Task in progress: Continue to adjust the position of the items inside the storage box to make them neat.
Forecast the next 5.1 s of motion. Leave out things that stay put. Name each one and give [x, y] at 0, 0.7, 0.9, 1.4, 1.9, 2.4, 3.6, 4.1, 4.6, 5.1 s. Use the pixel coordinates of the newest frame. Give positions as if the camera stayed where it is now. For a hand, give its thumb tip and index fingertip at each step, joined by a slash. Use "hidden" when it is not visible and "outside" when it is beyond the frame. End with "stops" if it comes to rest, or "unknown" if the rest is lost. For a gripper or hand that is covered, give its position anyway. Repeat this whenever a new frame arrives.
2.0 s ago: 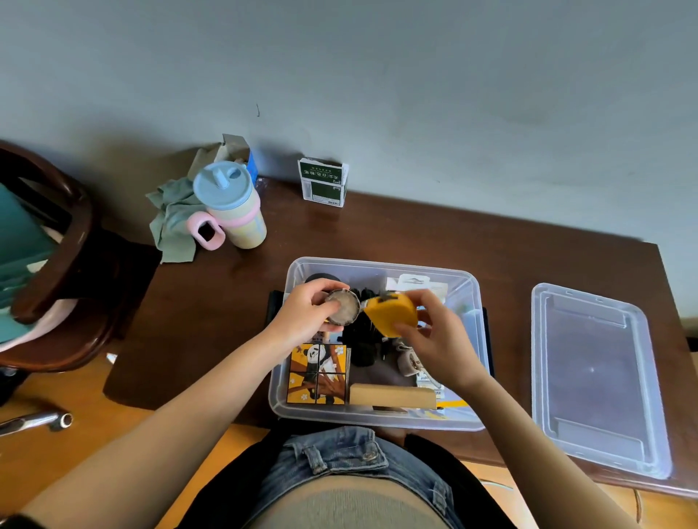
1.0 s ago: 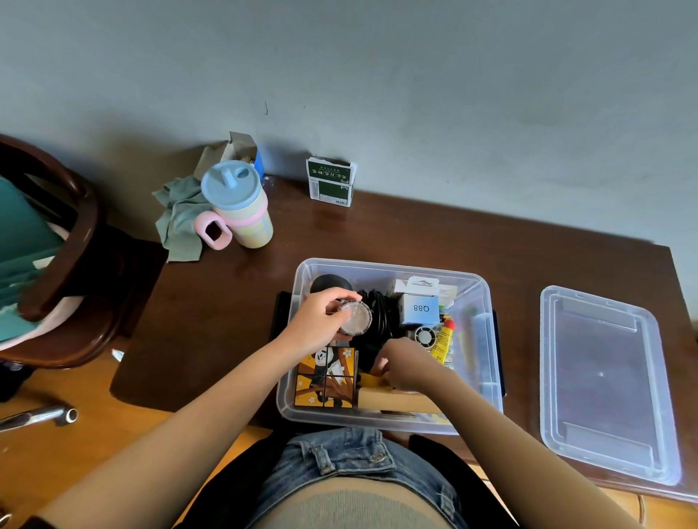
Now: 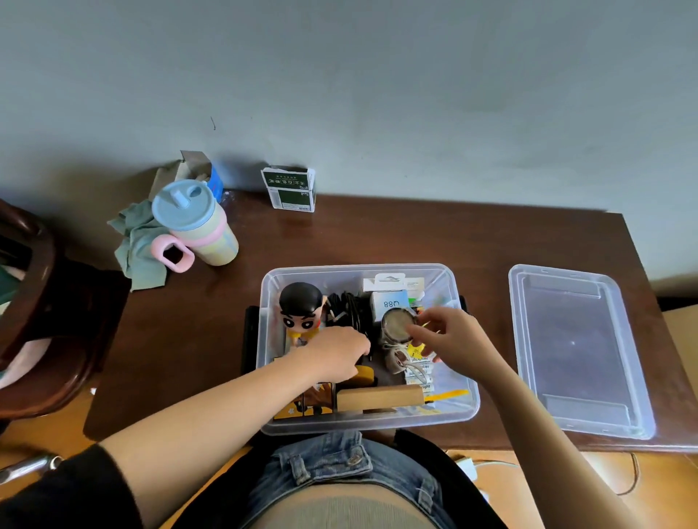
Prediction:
yellow tape measure: [361, 374] [369, 366] [365, 368] [390, 361] [369, 362] [365, 378] hidden hidden hidden hidden
small round metal tin: [398, 325] [427, 325] [424, 327] [424, 325] [409, 358] [400, 367] hidden hidden hidden hidden
yellow glue tube with red cap: [416, 349] [416, 349] [416, 349] [416, 349] [416, 349] [416, 349] [425, 339] [424, 352] [420, 357] [424, 361]
left hand: [353, 362]/[362, 353] [361, 361]/[357, 359] [352, 355]/[346, 357] [375, 360]/[379, 350] [364, 360]/[367, 347] [342, 354]/[346, 369] [381, 358]/[377, 350] [374, 370]/[368, 352] stops
right hand: [407, 326]/[410, 327] [435, 329]/[440, 321] [431, 331]/[434, 323] [429, 322]/[432, 319] [410, 341]/[423, 355] [403, 355]/[405, 346] [441, 334]/[428, 337] [424, 328]/[413, 317] [424, 329]/[416, 325] [435, 334]/[427, 331]

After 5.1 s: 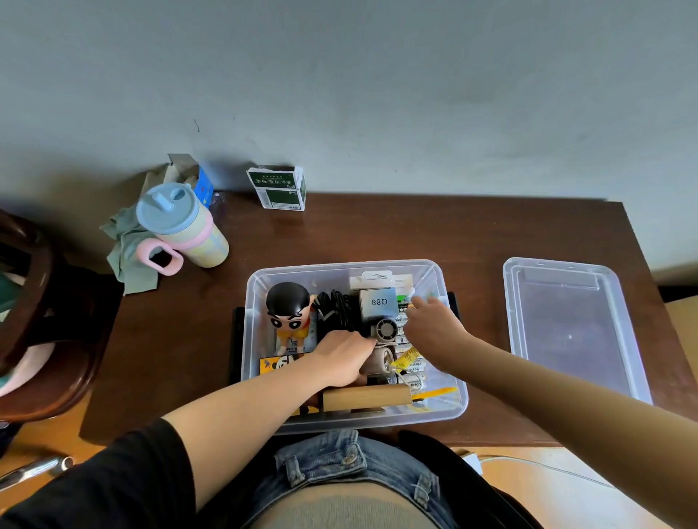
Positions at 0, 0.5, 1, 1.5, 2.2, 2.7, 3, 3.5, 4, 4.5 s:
yellow glue tube with red cap: [407, 359] [424, 343] [398, 351] [407, 342] [420, 329] [419, 332] [417, 332] [382, 319] [357, 354] [360, 361]
white charger with coiled cable: [377, 361] [383, 359] [384, 364] [389, 358] [392, 363] [394, 363] [394, 363] [389, 360] stops
left hand: [364, 374]/[361, 351] [374, 374]/[373, 352] [374, 365]/[376, 359] [381, 358]/[383, 368] [393, 356]/[380, 368] [394, 353]/[384, 363] [393, 352]/[379, 368] [348, 315]/[356, 316] [325, 325]/[337, 321] [339, 340]/[354, 341]
right hand: [424, 331]/[416, 328] [418, 365]/[423, 360] [391, 360]/[412, 368] [394, 346]/[413, 370] [415, 325]/[415, 347] [412, 336]/[411, 359] [413, 337]/[414, 359] [379, 309]/[380, 324] [379, 338]/[364, 330] [385, 340]/[372, 343]

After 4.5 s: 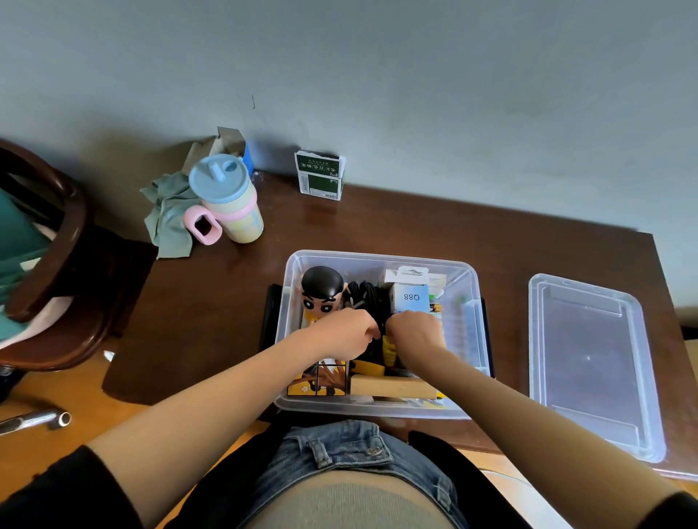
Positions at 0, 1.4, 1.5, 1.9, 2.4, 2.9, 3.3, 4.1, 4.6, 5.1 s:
yellow glue tube with red cap: [389, 351] [406, 349] stops
yellow utility knife: [441, 395] [441, 395] [445, 394] [454, 363] [446, 312] [443, 342] [437, 352] [436, 330] stops
left hand: [369, 328]/[382, 332] [362, 341]/[388, 331] [356, 333]/[383, 326] [398, 316]/[411, 318] [456, 314]/[446, 333] [401, 335]/[394, 354] [387, 348]/[396, 362] [403, 348]/[413, 338] [405, 345]/[406, 357] [333, 283]/[346, 272]
right hand: [412, 336]/[397, 337] [467, 371]/[461, 378] [471, 370]/[461, 379] [459, 348]/[460, 345] [438, 302]/[443, 309] [456, 331]/[453, 335] [442, 333]/[435, 329] [434, 372]/[438, 379] [432, 375]/[424, 386] [452, 321]/[444, 313]

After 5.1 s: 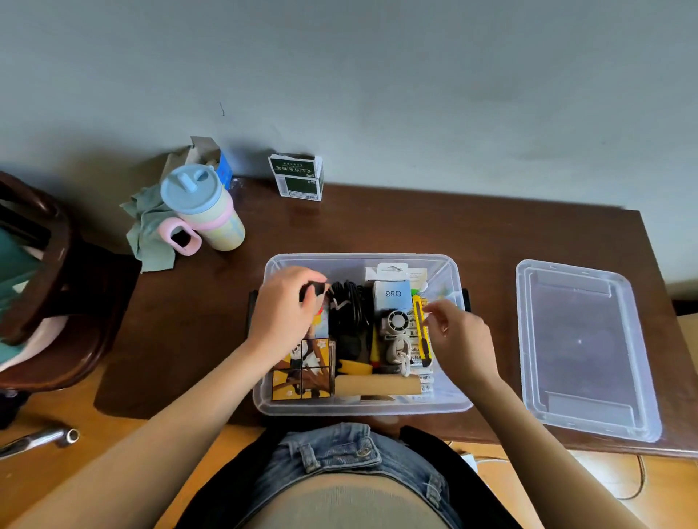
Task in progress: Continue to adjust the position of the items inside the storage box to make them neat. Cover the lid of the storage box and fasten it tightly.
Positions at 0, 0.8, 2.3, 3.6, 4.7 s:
clear plastic lid: [586, 347] [586, 347] [596, 352] [628, 271] [371, 316]
clear storage box with black latches: [362, 334] [371, 320] stops
left hand: [309, 286]/[322, 273] [293, 276]/[283, 260] [535, 371]/[529, 357] [561, 272]/[558, 262] [278, 293]/[272, 287]
right hand: [433, 315]/[425, 308] [460, 300]/[459, 292] [650, 423]/[663, 413] outside [471, 312]/[477, 302]

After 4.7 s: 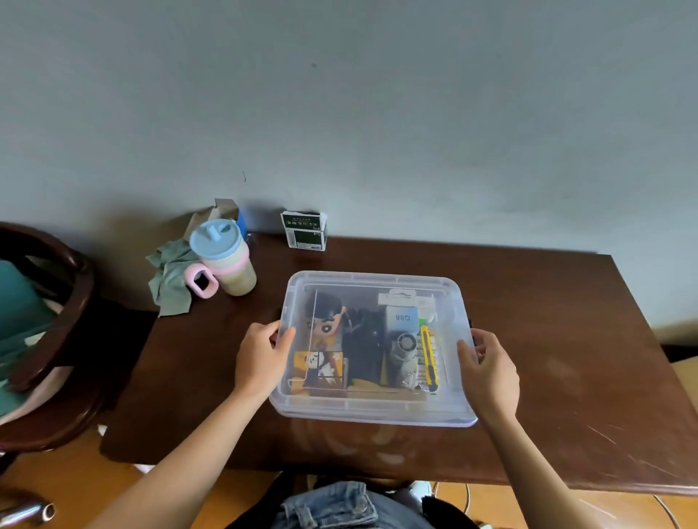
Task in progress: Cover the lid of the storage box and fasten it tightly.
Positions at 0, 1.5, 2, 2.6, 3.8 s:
left hand: [289, 327]/[283, 323] [297, 309]/[277, 311] [295, 327]/[285, 328] [295, 331]/[277, 320] [270, 328]/[283, 331]
right hand: [465, 341]/[470, 333] [459, 314]/[477, 317] [463, 339]/[465, 345] [462, 344]/[464, 347] [484, 356]/[465, 360]

